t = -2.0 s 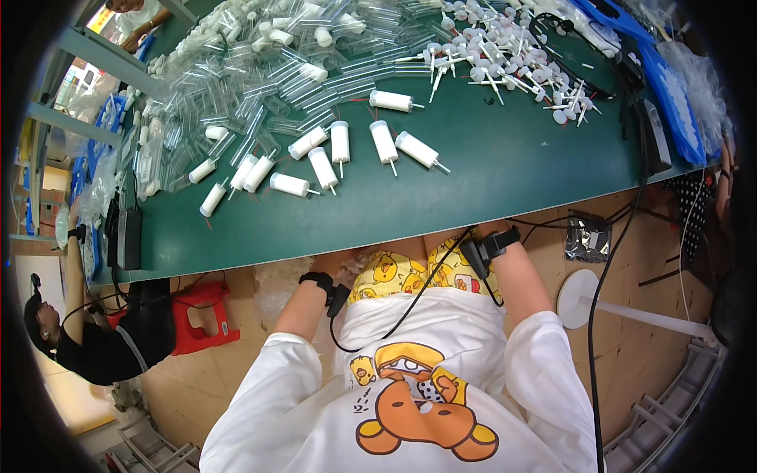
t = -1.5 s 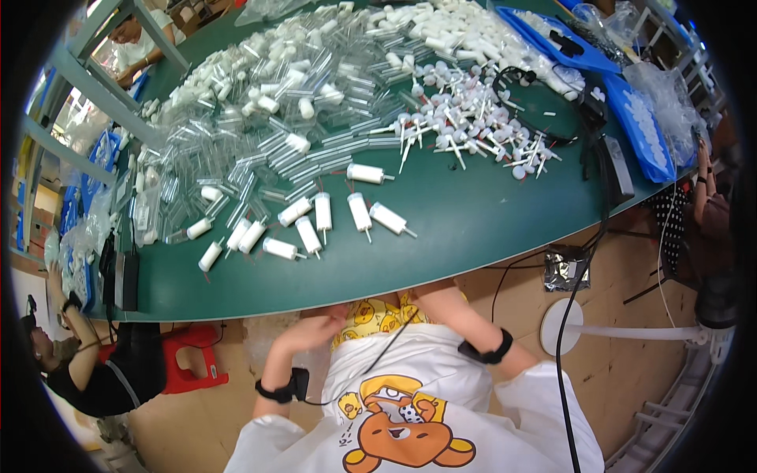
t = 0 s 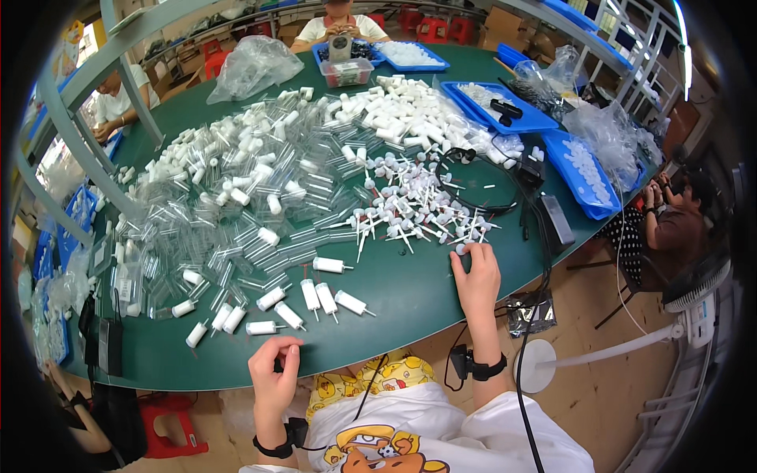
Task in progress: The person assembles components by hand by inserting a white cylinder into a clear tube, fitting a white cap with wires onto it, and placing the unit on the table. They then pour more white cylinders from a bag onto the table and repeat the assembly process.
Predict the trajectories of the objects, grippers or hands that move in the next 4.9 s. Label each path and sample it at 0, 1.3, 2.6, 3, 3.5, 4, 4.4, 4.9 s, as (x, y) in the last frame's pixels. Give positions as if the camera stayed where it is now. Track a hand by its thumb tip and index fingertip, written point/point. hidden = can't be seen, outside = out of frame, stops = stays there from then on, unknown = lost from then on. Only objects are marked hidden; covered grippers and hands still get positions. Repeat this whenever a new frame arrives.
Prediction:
white foam cylinder: (269, 236) (269, 236) (271, 237) (258, 235) (248, 237) (354, 337) (379, 250) (391, 236)
white cap with stem: hidden hidden (489, 250) (490, 252) (495, 272) (404, 319) (417, 256) (435, 266)
left hand: (293, 346)/(296, 345) (311, 342)/(313, 340) (267, 233)/(266, 230) (252, 238)/(258, 230) (261, 265)/(245, 246) (360, 348)/(344, 328) (406, 317)/(386, 282) (252, 424)/(255, 420)
right hand: (457, 256)/(468, 253) (493, 248)/(497, 245) (486, 257)/(497, 256) (486, 257)/(497, 256) (491, 280)/(505, 268) (404, 318)/(399, 304) (430, 273)/(441, 247) (442, 279)/(445, 264)

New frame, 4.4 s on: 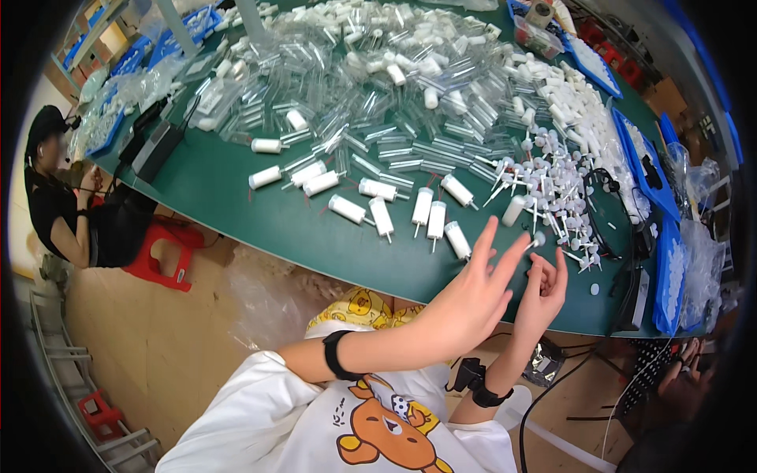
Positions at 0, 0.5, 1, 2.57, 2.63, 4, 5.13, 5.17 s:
white cap with stem: (536, 241) (541, 263) stops
large clear plastic bag: (266, 278) (266, 278) (246, 263) (154, 258) (148, 257) (252, 61) outside outside
batch of white foam cylinders: hidden (252, 256) (252, 256) (239, 260) (242, 266) (230, 306) hidden hidden
left hand: (510, 289)/(520, 244) (257, 293)/(262, 290) (278, 249)/(274, 246) (64, 299)/(66, 279) (43, 309)/(42, 286) (443, 469)/(514, 415) (113, 13)/outside unknown
right hand: (537, 264)/(559, 248) (546, 277)/(556, 266) (454, 264)/(453, 263) (312, 332)/(311, 302) (315, 329)/(315, 289) (305, 150)/(234, 133) unknown

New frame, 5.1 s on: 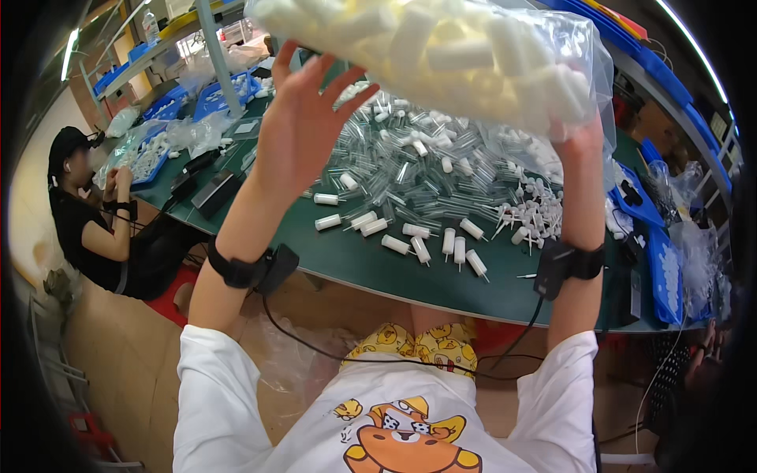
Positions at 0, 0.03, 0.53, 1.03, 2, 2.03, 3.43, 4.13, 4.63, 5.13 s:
large clear plastic bag: (450, 53) (453, 50) (470, 59) (505, 82) (522, 102) (522, 102) (520, 93) (499, 69) (490, 57) (494, 58)
batch of white foam cylinders: (438, 50) (441, 45) (471, 51) (508, 129) (515, 158) (516, 158) (521, 156) (526, 138) (552, 129) (550, 136)
left hand: (309, 79)/(313, 43) (318, 61)/(318, 27) (409, 29)/outside (477, 62)/(428, 5) (485, 81)/(413, 43) (486, 80)/(414, 41) (518, 106)/(454, 31) (469, 125)/(418, 124) (499, 86)/(506, 102) (499, 40)/(497, 40)
right hand: (582, 75)/(557, 54) (582, 68)/(559, 47) (559, 55)/(530, 82) (608, 101)/(615, 133) (613, 176)/(637, 155) (619, 173)/(636, 158) (625, 88)/(616, 88) outside unknown

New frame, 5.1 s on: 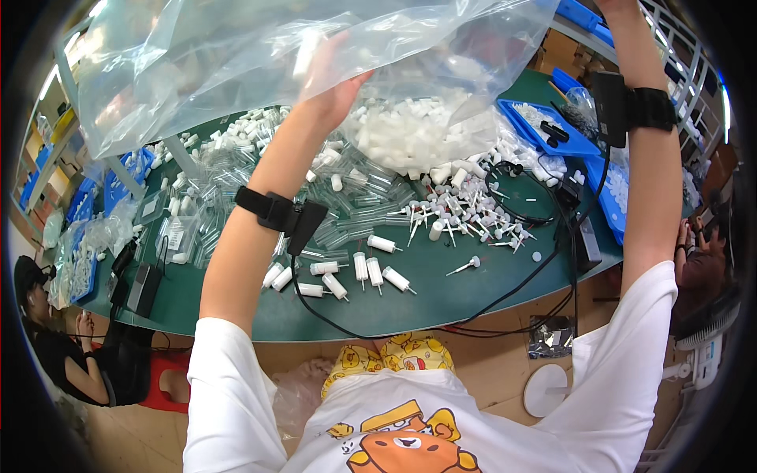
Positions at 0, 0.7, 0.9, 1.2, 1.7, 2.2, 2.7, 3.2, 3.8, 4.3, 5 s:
large clear plastic bag: (337, 59) (317, 76) (328, 68) (293, 52) (264, 68) (276, 46) (274, 81) (117, 197) (214, 414) (314, 369) (295, 406)
batch of white foam cylinders: (420, 132) (379, 140) (388, 137) (388, 145) stops
left hand: (342, 34)/(347, 32) (226, 9)/(226, 7) (219, 11)/(223, 6) (192, 38)/(213, 23) (194, 41)/(218, 23) (186, 28)/(214, 14) (214, 63)/(237, 56) (134, 256)/(149, 225) (252, 446)/(245, 432) (279, 331)/(273, 321) (265, 438)/(253, 442)

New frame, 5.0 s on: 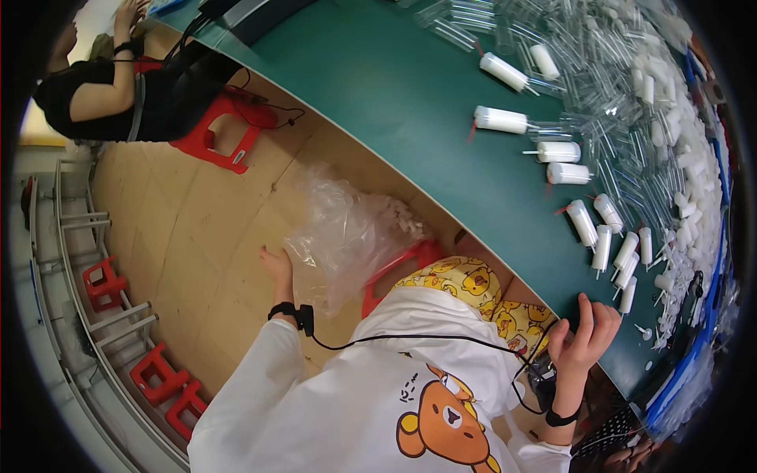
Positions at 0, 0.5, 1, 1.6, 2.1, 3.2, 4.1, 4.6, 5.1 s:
large clear plastic bag: (343, 236) (338, 233) (365, 231) (379, 238) (360, 245) (516, 351) stops
white foam cylinder: hidden hidden hidden hidden hidden (689, 248) (671, 220) (640, 341) (583, 349)
left hand: (283, 249)/(267, 245) (317, 246)/(297, 247) (386, 228)/(388, 225) (341, 168)/(337, 158) (347, 213)/(341, 213) (570, 308)/(578, 307) (569, 285)/(581, 286) (583, 335)/(612, 310) (563, 353)/(573, 331)
right hand: (566, 317)/(586, 293) (572, 312)/(589, 290) (574, 316)/(594, 296) (562, 318)/(583, 299) (551, 317)/(573, 299) (673, 272)/(682, 262) (672, 232)/(674, 226) (626, 353)/(641, 339) (590, 361)/(601, 340)

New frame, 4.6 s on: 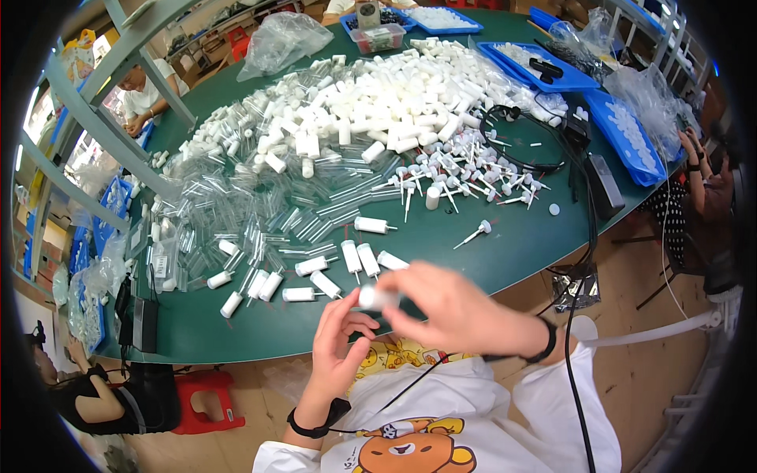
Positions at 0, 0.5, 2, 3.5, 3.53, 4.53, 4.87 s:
white foam cylinder: (376, 298) (368, 343) (401, 317) (407, 335) (408, 336) (458, 305) (463, 313)
white cap with stem and wires: hidden hidden (412, 325) (412, 326) (413, 327) (479, 293) (484, 302)
left hand: (371, 334)/(365, 301) (377, 354)/(374, 335) (409, 330)/(409, 304) (412, 339)/(398, 318) (413, 340)/(398, 321) (342, 283)/(335, 277) (342, 261)/(331, 249)
right hand: (394, 309)/(392, 288) (398, 338)/(401, 314) (412, 334)/(411, 314) (418, 324)/(408, 310) (420, 322)/(409, 310) (469, 305)/(461, 293) (476, 315)/(464, 299)

